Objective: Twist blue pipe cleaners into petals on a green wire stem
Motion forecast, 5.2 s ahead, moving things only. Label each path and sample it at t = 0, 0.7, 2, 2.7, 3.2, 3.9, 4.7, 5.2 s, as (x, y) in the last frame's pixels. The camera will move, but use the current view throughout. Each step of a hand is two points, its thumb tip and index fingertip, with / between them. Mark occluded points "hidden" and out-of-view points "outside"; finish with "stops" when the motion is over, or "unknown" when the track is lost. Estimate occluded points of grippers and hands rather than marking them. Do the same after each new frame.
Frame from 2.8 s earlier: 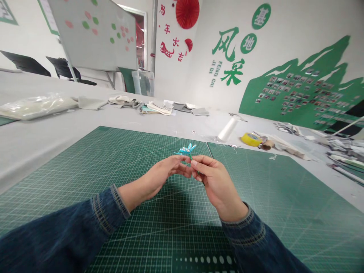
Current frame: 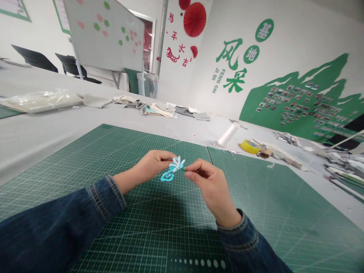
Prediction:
blue beaded flower on green wire stem: (177, 166) (182, 161) (194, 154) (174, 172) (188, 157) (186, 159) (186, 159) (169, 176)
left hand: (176, 164)/(179, 167) (178, 169)/(182, 168) (187, 170)/(191, 172) (177, 161)/(178, 160) (185, 173)/(184, 180) (181, 160)/(168, 178) (182, 173)/(184, 172) (174, 160)/(175, 163)
right hand: (185, 173)/(186, 173) (193, 167)/(188, 168) (202, 163)/(200, 164) (190, 173)/(182, 178) (196, 166)/(193, 164) (192, 168)/(190, 166) (197, 165)/(193, 166) (185, 175)/(179, 179)

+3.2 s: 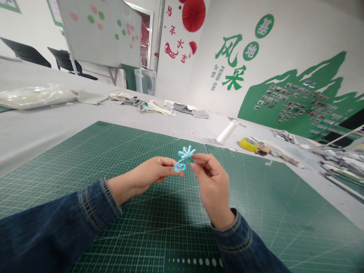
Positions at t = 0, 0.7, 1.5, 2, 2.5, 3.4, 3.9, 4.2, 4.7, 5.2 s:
blue beaded flower on green wire stem: (186, 155) (184, 157) (183, 156) (166, 174) (181, 161) (191, 151) (201, 148) (196, 151) (186, 154) (184, 156)
left hand: (182, 171)/(182, 178) (178, 158)/(165, 176) (179, 171)/(182, 170) (171, 157)/(172, 160) (174, 164)/(174, 166) (182, 174)/(187, 176) (164, 157)/(163, 160) (146, 155)/(157, 151) (180, 158)/(185, 158) (179, 173)/(176, 173)
right hand: (194, 164)/(191, 162) (190, 166)/(187, 164) (195, 163)/(191, 164) (182, 173)/(177, 178) (185, 170)/(187, 170) (193, 162)/(191, 158) (200, 161)/(199, 157) (198, 163)/(197, 160) (188, 164)/(187, 162) (187, 167)/(185, 165)

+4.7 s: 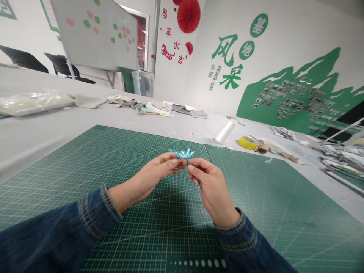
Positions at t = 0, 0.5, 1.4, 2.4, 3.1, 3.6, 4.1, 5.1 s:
blue beaded flower on green wire stem: (185, 156) (183, 158) (193, 153) (183, 158) (191, 153) (180, 160) (167, 183) (188, 157)
left hand: (179, 160)/(185, 160) (179, 175)/(177, 175) (159, 166)/(171, 167) (182, 176)/(180, 177) (181, 174)/(187, 177) (169, 169)/(178, 169) (168, 159)/(175, 161) (174, 167)/(179, 174)
right hand: (188, 166)/(187, 164) (187, 169)/(185, 167) (195, 163)/(194, 161) (188, 168)/(186, 167) (195, 163)/(193, 161) (194, 166)/(186, 167) (184, 178)/(176, 184) (192, 167)/(192, 168)

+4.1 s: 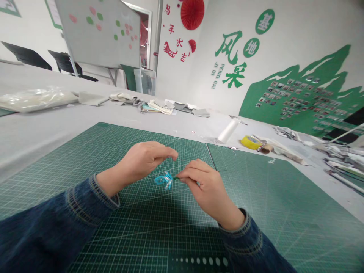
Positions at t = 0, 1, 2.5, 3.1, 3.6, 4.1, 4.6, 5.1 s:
blue beaded flower on green wire stem: (167, 180) (189, 154) (183, 157) (198, 149) (190, 154) (167, 183) (183, 158) (182, 157)
left hand: (168, 156)/(175, 158) (174, 164)/(179, 171) (157, 141)/(158, 145) (148, 153)/(155, 158) (150, 142)/(153, 137) (166, 154)/(167, 150) (165, 142)/(173, 141) (179, 162)/(181, 171)
right hand: (184, 175)/(176, 181) (192, 164)/(193, 165) (195, 164)/(188, 162) (200, 160)/(199, 155) (193, 165)/(192, 161) (174, 193)/(174, 189) (186, 169)/(185, 164) (187, 167)/(185, 163)

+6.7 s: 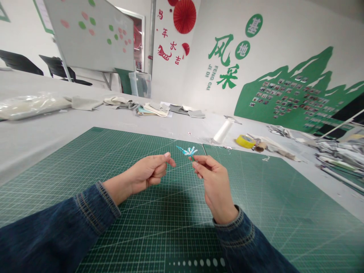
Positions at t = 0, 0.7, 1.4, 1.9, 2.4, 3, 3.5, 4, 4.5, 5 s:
blue beaded flower on green wire stem: (190, 152) (180, 158) (165, 172) (182, 158) (179, 160) (166, 178) (164, 175) (169, 181) (181, 163) (186, 160)
left hand: (171, 156)/(174, 166) (172, 172)/(179, 175) (165, 156)/(169, 159) (171, 167)/(174, 172) (174, 173)/(176, 173) (167, 160)/(172, 165) (165, 162)/(170, 168) (158, 160)/(153, 162) (149, 162)/(147, 159) (143, 153)/(157, 145)
right hand: (194, 163)/(191, 159) (195, 164)/(187, 163) (181, 176)/(173, 179) (187, 168)/(188, 165) (194, 165)/(186, 168) (180, 176)/(175, 180) (182, 175)/(171, 173) (184, 176)/(173, 179) (200, 167)/(185, 162) (198, 165)/(191, 163)

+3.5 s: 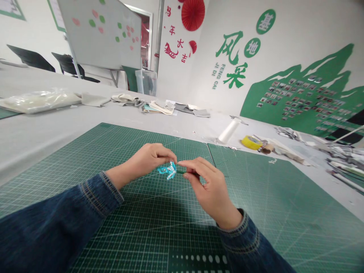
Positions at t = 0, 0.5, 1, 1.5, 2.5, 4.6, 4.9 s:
blue beaded flower on green wire stem: (171, 171) (175, 176) (187, 159) (192, 157) (193, 155) (155, 228) (152, 244)
left hand: (171, 158)/(176, 164) (164, 155)/(159, 157) (155, 157)/(153, 155) (150, 149)/(163, 142) (179, 173)/(177, 176) (141, 147)/(156, 146) (165, 160)/(176, 159)
right hand: (188, 171)/(177, 169) (190, 172)/(179, 174) (206, 164)/(191, 159) (204, 163)/(197, 160) (203, 162)/(197, 159) (167, 228)/(159, 222) (162, 236)/(153, 237)

